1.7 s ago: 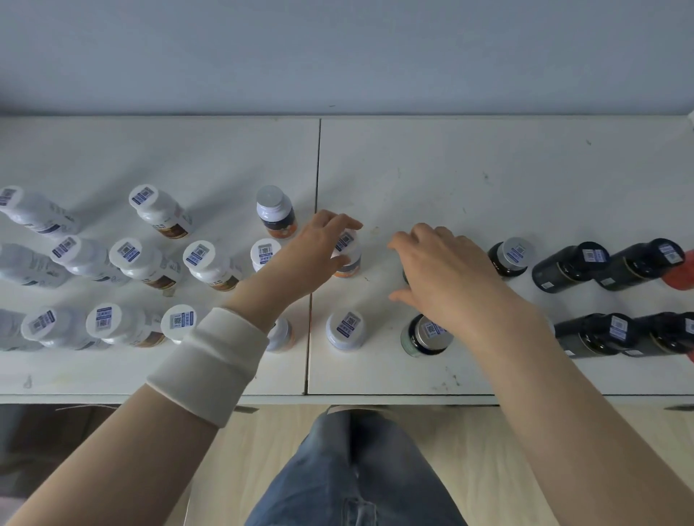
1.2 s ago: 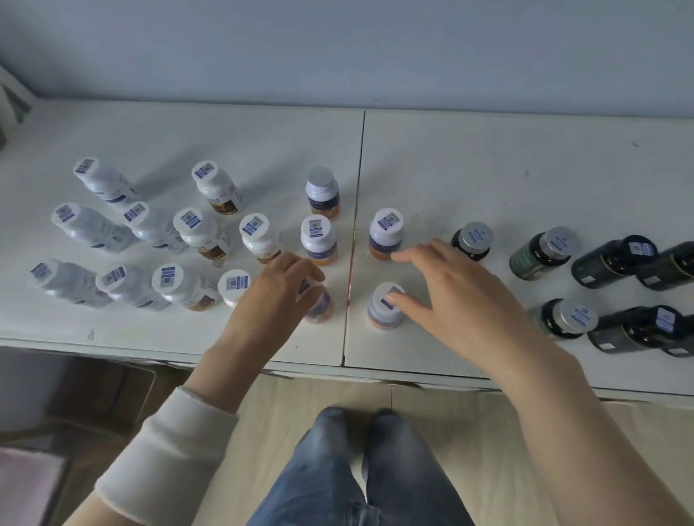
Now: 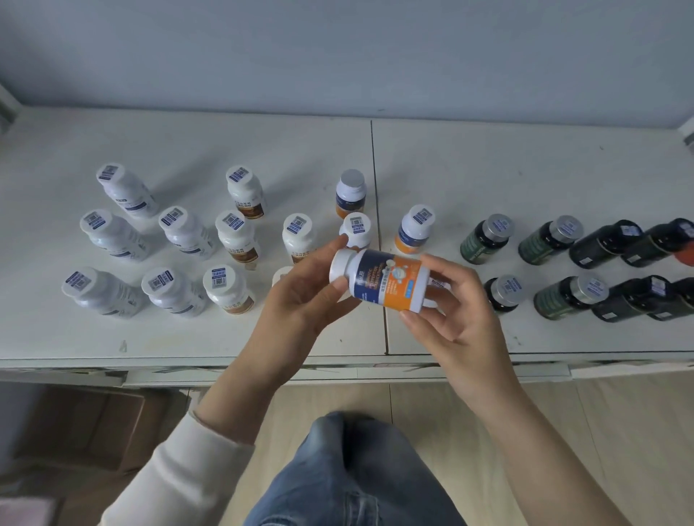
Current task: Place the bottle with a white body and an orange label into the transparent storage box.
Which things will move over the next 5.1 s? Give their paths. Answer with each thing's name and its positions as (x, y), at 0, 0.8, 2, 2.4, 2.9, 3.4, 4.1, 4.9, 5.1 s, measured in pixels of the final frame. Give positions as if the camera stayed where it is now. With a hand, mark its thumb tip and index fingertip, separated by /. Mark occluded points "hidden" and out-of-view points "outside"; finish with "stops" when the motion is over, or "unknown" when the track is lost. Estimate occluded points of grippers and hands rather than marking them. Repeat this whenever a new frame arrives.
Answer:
white bottle with orange and blue label: (381, 279) (367, 298) (361, 301) stops
white bottle with orange and blue label: (356, 230) (356, 230) (403, 190) (399, 199) (388, 204) (386, 202) (361, 241) stops
white bottle with orange and blue label and plain top: (350, 192) (350, 192) (350, 192) (350, 192) (350, 192) (350, 192) (350, 192) (386, 190) (401, 187)
left hand: (349, 276)/(359, 240) (370, 299)/(386, 271) (377, 169)/(377, 157) (378, 180)/(376, 161) (357, 174)/(377, 177) (369, 173)/(380, 151) (369, 242)/(379, 224) (390, 123)/(393, 143) (386, 130)/(394, 153)
right hand: (396, 313)/(418, 259) (427, 300)/(432, 254) (427, 187)/(432, 166) (417, 214)/(427, 172) (401, 215)/(415, 164) (397, 236)/(411, 198) (430, 215)/(435, 183) (418, 167)/(411, 159) (438, 161)/(405, 180)

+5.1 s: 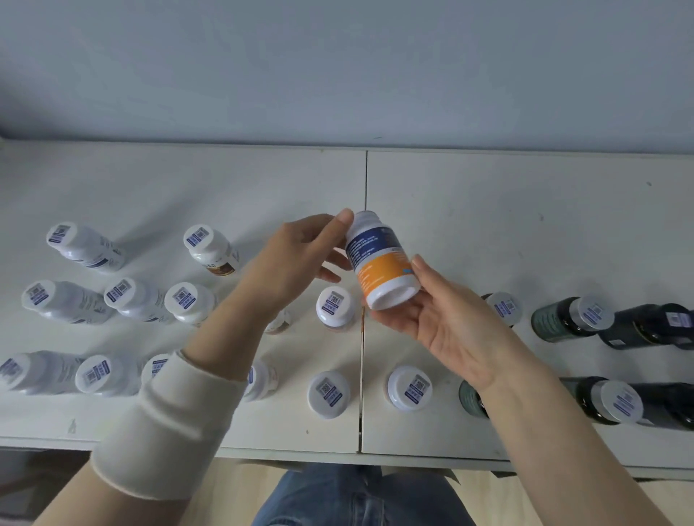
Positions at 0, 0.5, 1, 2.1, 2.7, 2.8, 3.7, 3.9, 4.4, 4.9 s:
white bottle with orange and blue label and plain top: (380, 260) (391, 286) (390, 305) outside outside outside outside outside outside outside
left hand: (350, 210)/(363, 236) (381, 284)/(386, 228) (389, 310)/(388, 257) outside/(159, 445) outside outside outside outside outside outside
right hand: (412, 259)/(375, 271) (391, 339)/(400, 278) (379, 355)/(404, 293) outside/(243, 489) outside outside outside outside outside outside

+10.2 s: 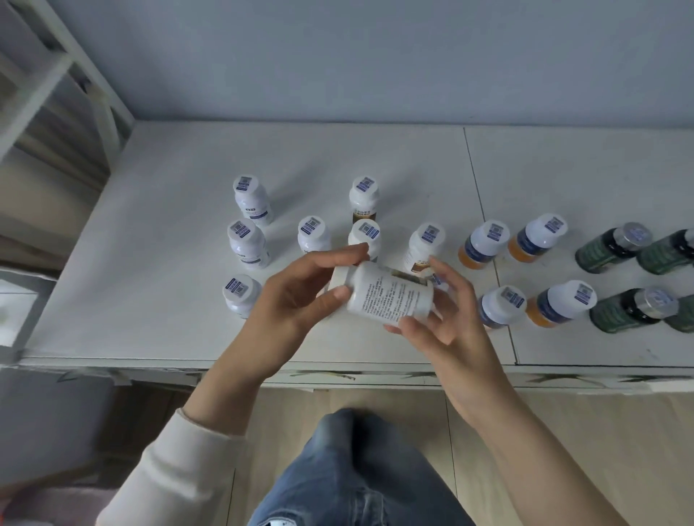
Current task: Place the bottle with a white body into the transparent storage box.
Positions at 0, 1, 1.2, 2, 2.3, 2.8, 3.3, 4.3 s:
white bottle with brown and gold label: (382, 293) (362, 289) (370, 291) (370, 301) stops
white bottle with brown and gold label: (424, 246) (424, 246) (424, 246) (428, 244) (472, 213) (460, 210) (465, 198) (435, 240)
left hand: (353, 287)/(365, 256) (370, 291)/(377, 261) (374, 303)/(383, 273) (445, 242)/(434, 216) (452, 205)/(449, 189) (439, 191)/(441, 176) (423, 184)/(436, 186) (438, 251)/(448, 224)
right hand: (392, 330)/(413, 267) (431, 326)/(434, 280) (443, 332)/(450, 286) (481, 261)/(491, 225) (511, 198)/(479, 195) (473, 238)/(483, 189) (471, 215)/(498, 176) (494, 236)/(496, 201)

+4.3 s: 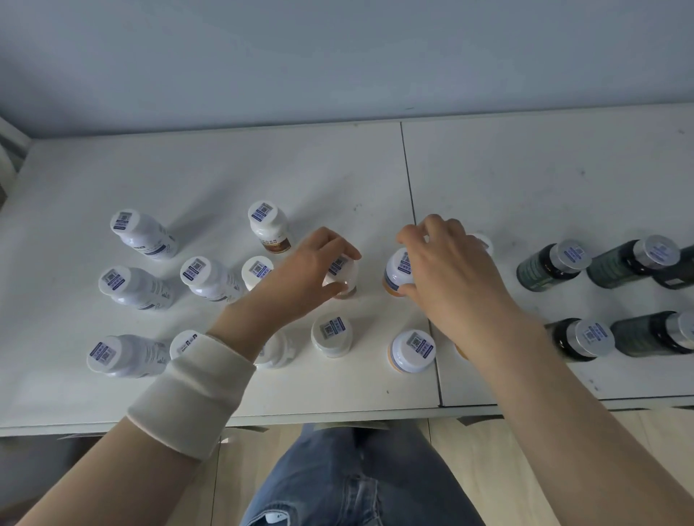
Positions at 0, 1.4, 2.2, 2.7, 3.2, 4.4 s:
white bottle with brown and gold label: (258, 272) (235, 282) (262, 261) (282, 282) stops
white bottle with brown and gold label: (269, 226) (269, 226) (269, 226) (269, 226) (274, 224) (275, 209)
left hand: (347, 286)/(358, 254) (179, 281)/(190, 237) (250, 247)/(251, 217) (283, 288)/(294, 256) (282, 216)/(271, 193) (240, 203)/(272, 188)
right hand: (399, 273)/(401, 230) (229, 302)/(251, 259) (316, 300)/(324, 245) (322, 265)/(326, 220) (308, 240)/(320, 200) (274, 239)/(285, 178)

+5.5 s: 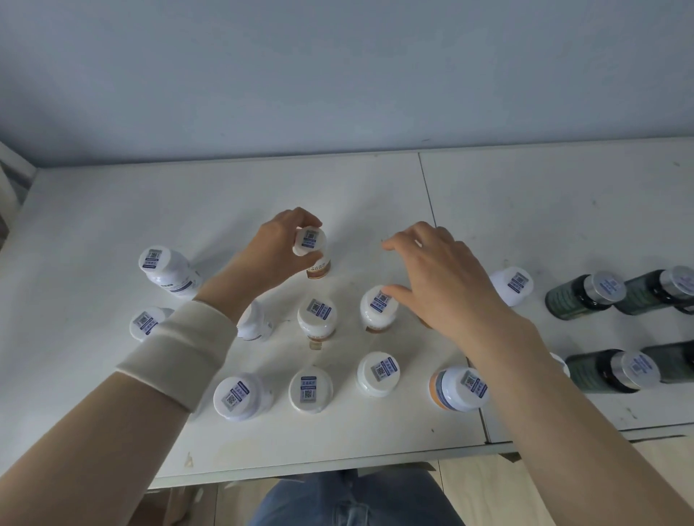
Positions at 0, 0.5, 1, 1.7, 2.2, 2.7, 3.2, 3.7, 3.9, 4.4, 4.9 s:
white bottle with blue-striped white label: (241, 397) (241, 397) (236, 409) outside outside (208, 465) (242, 403) (234, 406) (234, 406) hidden hidden
white bottle with blue-striped white label: (165, 397) (165, 397) (165, 397) (165, 397) (165, 397) (165, 397) (165, 397) (165, 397) (155, 401) (69, 442) (96, 420)
left hand: (318, 254)/(317, 226) (283, 270)/(288, 232) (252, 411)/(247, 367) outside/(114, 494) outside/(110, 497) (169, 427)/(202, 403) (250, 412)/(253, 375) (183, 410)/(162, 367) (147, 410)/(140, 378) outside (15, 455)/(19, 397)
right hand: (378, 279)/(380, 233) (348, 307)/(352, 260) (274, 421)/(284, 365) outside/(217, 473) outside/(214, 482) (211, 525)/(210, 453) (303, 436)/(299, 376) (272, 445)/(274, 390) (193, 442)/(205, 388) (35, 516)/(68, 423) (73, 490)/(89, 423)

